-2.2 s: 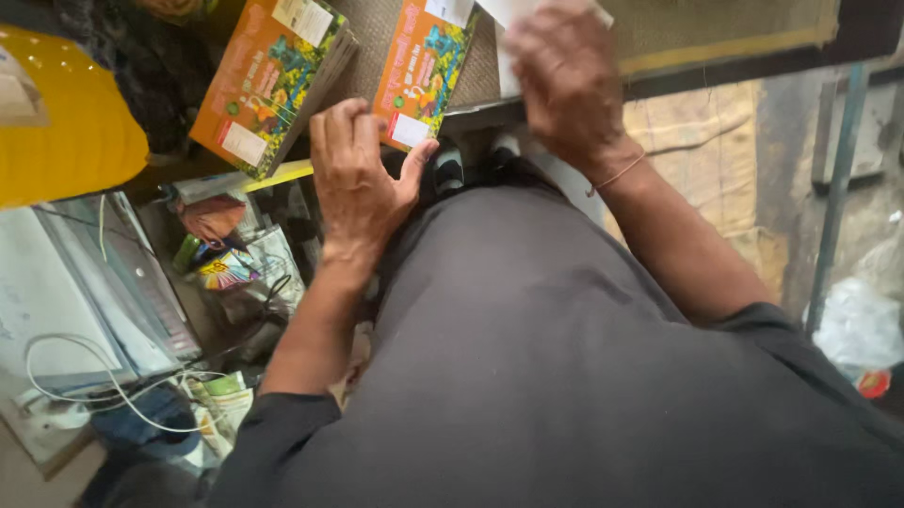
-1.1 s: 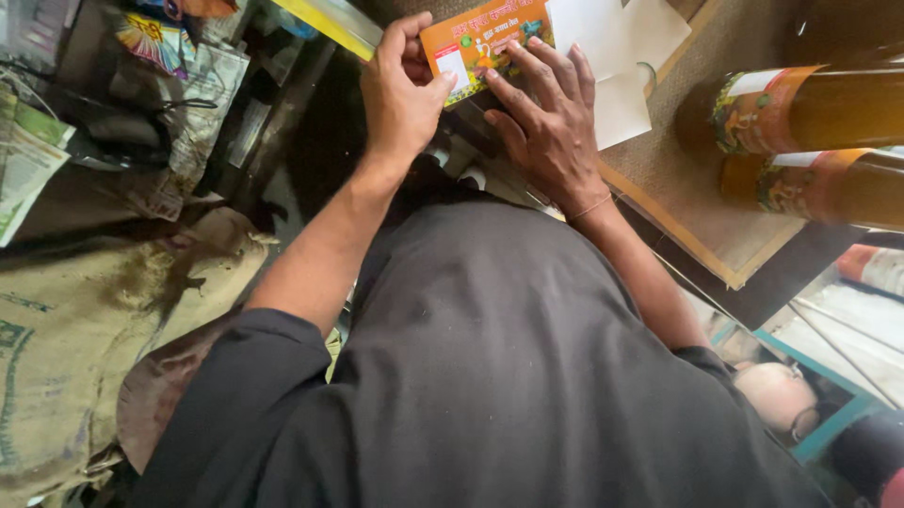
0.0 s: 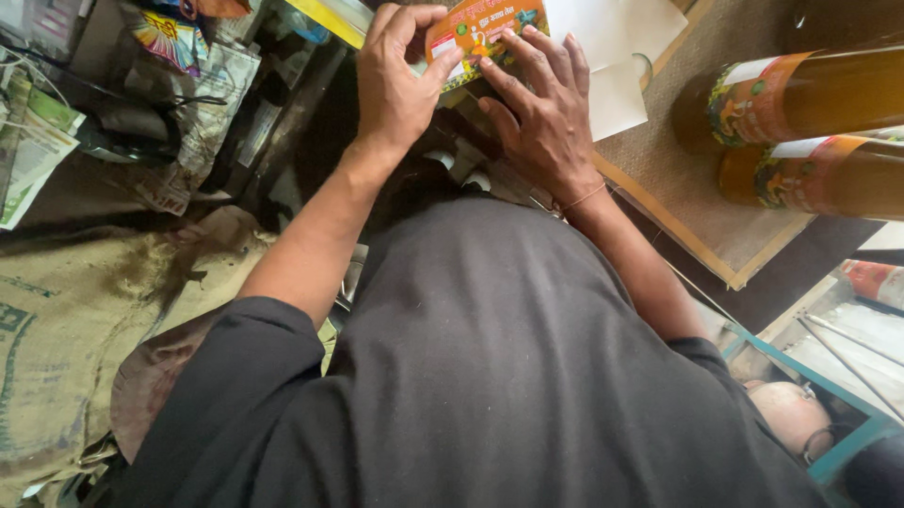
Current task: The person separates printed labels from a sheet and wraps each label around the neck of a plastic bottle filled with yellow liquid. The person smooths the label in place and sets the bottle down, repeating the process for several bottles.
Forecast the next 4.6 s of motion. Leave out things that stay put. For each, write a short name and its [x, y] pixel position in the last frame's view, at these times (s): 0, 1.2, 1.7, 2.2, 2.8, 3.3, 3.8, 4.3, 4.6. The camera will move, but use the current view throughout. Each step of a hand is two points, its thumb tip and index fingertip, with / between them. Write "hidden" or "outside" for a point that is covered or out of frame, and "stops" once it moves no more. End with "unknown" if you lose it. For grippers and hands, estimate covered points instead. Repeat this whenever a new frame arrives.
orange printed label: [484, 32] outside outside outside [467, 51] [480, 72] [462, 88] [476, 36] [447, 70]
left hand: [457, 50]/[443, 11] outside outside outside outside [458, 99]/[480, 67] [477, 89]/[471, 47] [462, 70]/[450, 43] [463, 56]/[456, 39]
right hand: [485, 103]/[483, 61] outside unknown

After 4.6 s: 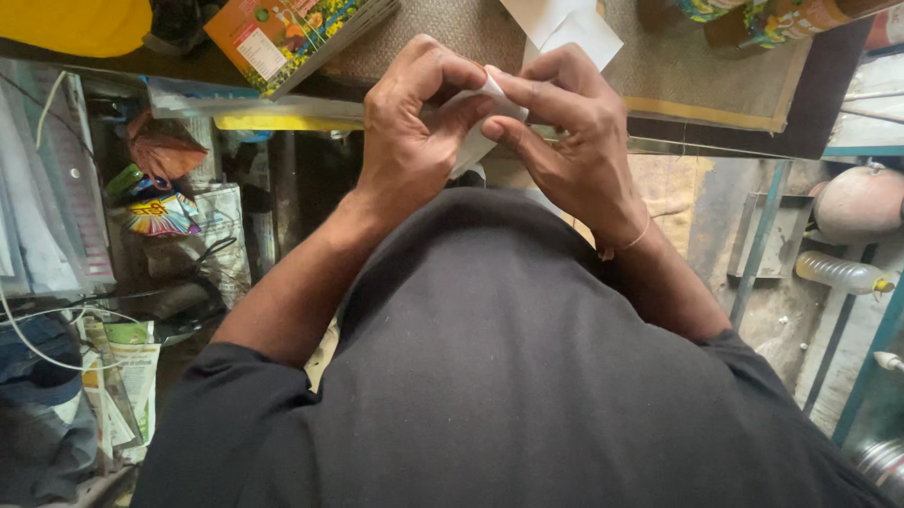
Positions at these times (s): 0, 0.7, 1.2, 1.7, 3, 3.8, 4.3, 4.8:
orange printed label: [483, 116] [491, 70] [499, 65] [490, 49] [442, 32] [416, 57] [336, 134] [337, 124]
creased white backing paper: hidden hidden hidden hidden outside [602, 28] [577, 45] [524, 17]
left hand: [490, 96]/[481, 88] [496, 78]/[494, 36] [464, 56]/[460, 56] [479, 78]/[485, 70] [383, 33]/[392, 44] [313, 81]/[347, 40] [243, 143]/[294, 100] [230, 135]/[304, 97]
right hand: [483, 125]/[490, 77] [515, 55]/[521, 29] [535, 35]/[530, 18] [505, 44]/[499, 2] outside [635, 26]/[619, 19] [593, 28]/[587, 16] unknown

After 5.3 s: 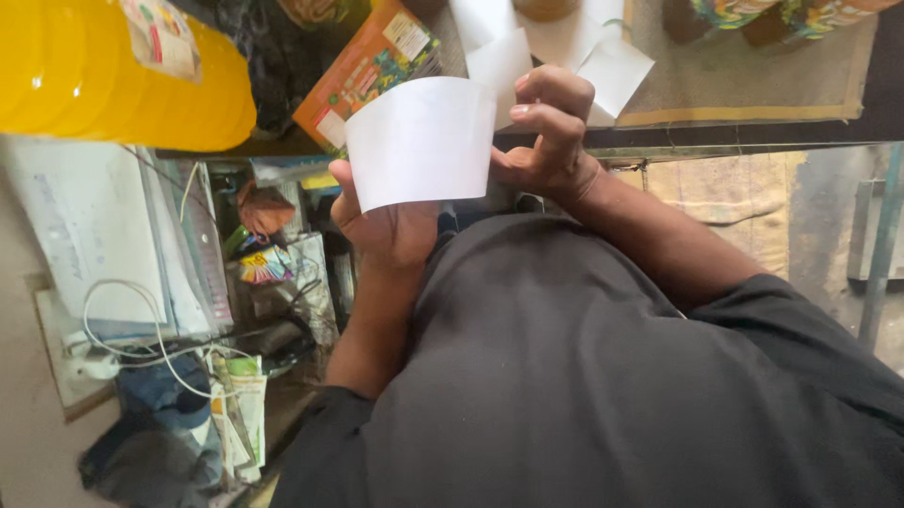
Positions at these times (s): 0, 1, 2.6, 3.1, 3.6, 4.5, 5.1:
orange printed label: [421, 141] [495, 122] hidden hidden hidden outside outside
tall oil bottle with yellow cap: [545, 7] [545, 7] [545, 7] [545, 7] [545, 7] outside outside
left hand: [329, 168]/[388, 126] [367, 122]/[414, 122] unknown
right hand: [464, 140]/[522, 110] [612, 92]/[609, 102] unknown

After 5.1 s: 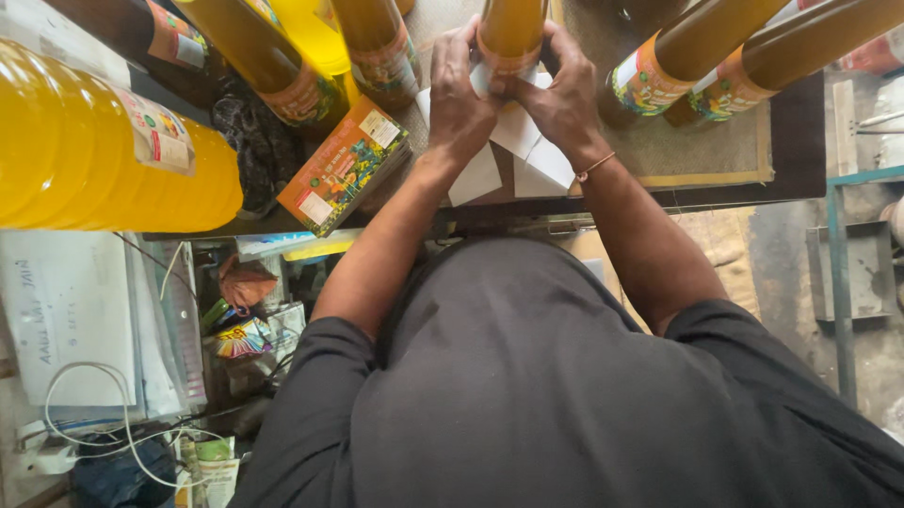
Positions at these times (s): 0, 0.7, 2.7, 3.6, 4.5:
left hand: [496, 82]/[474, 18] [488, 90]/[465, 29] [397, 163]/[355, 144] [387, 174]/[338, 142] [367, 188]/[296, 132]
right hand: [491, 85]/[518, 34] [487, 95]/[519, 47] [559, 56]/[600, 17] [407, 163]/[411, 129] [386, 119]/[396, 123]

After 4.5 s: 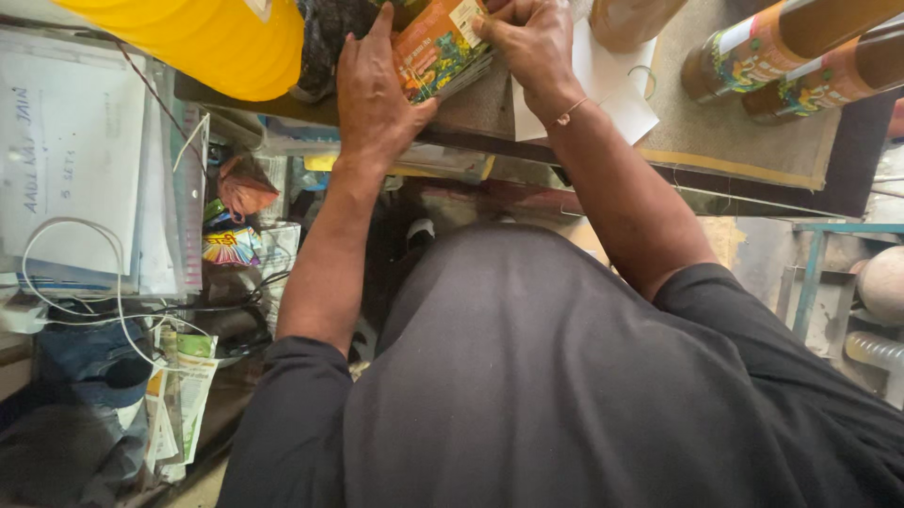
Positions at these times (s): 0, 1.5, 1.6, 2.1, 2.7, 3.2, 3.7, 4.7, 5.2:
orange printed label: [438, 48] hidden [581, 65] [577, 102] [583, 109] [577, 110] [579, 104] [584, 107] [618, 142]
orange printed label: hidden hidden hidden hidden hidden hidden [576, 118] [595, 95] [611, 77]
left hand: [434, 96]/[385, 3] [439, 107]/[407, 19] [453, 110]/[418, 28] [543, 149]/[546, 128] [544, 156]/[541, 123] [542, 155]/[534, 133] [539, 128]/[530, 125] [547, 92]/[553, 101] [590, 160]/[592, 136]

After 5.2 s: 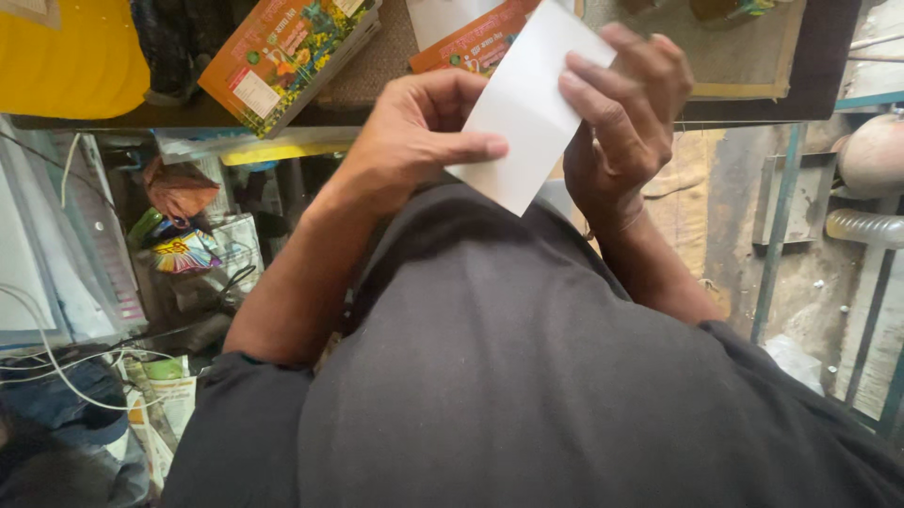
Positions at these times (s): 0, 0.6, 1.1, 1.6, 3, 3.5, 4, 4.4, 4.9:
orange printed label: [531, 107] [485, 108] [507, 93] [478, 135] [455, 121] [471, 112] [460, 89] [528, 93] [523, 79]
left hand: [500, 138]/[501, 103] [508, 115]/[474, 90] [485, 110]/[483, 99] [466, 95]/[462, 91] [484, 145]/[464, 111] [474, 148]/[470, 109] [412, 63]/[454, 67] [448, 158]/[496, 107] [498, 155]/[494, 119]
right hand: [572, 82]/[559, 83] [538, 122]/[530, 86] [549, 99]/[529, 82] [516, 144]/[498, 103] [509, 131]/[507, 116] [524, 122]/[527, 116] [541, 107]/[545, 112] [573, 75]/[552, 93] [552, 93]/[544, 103]

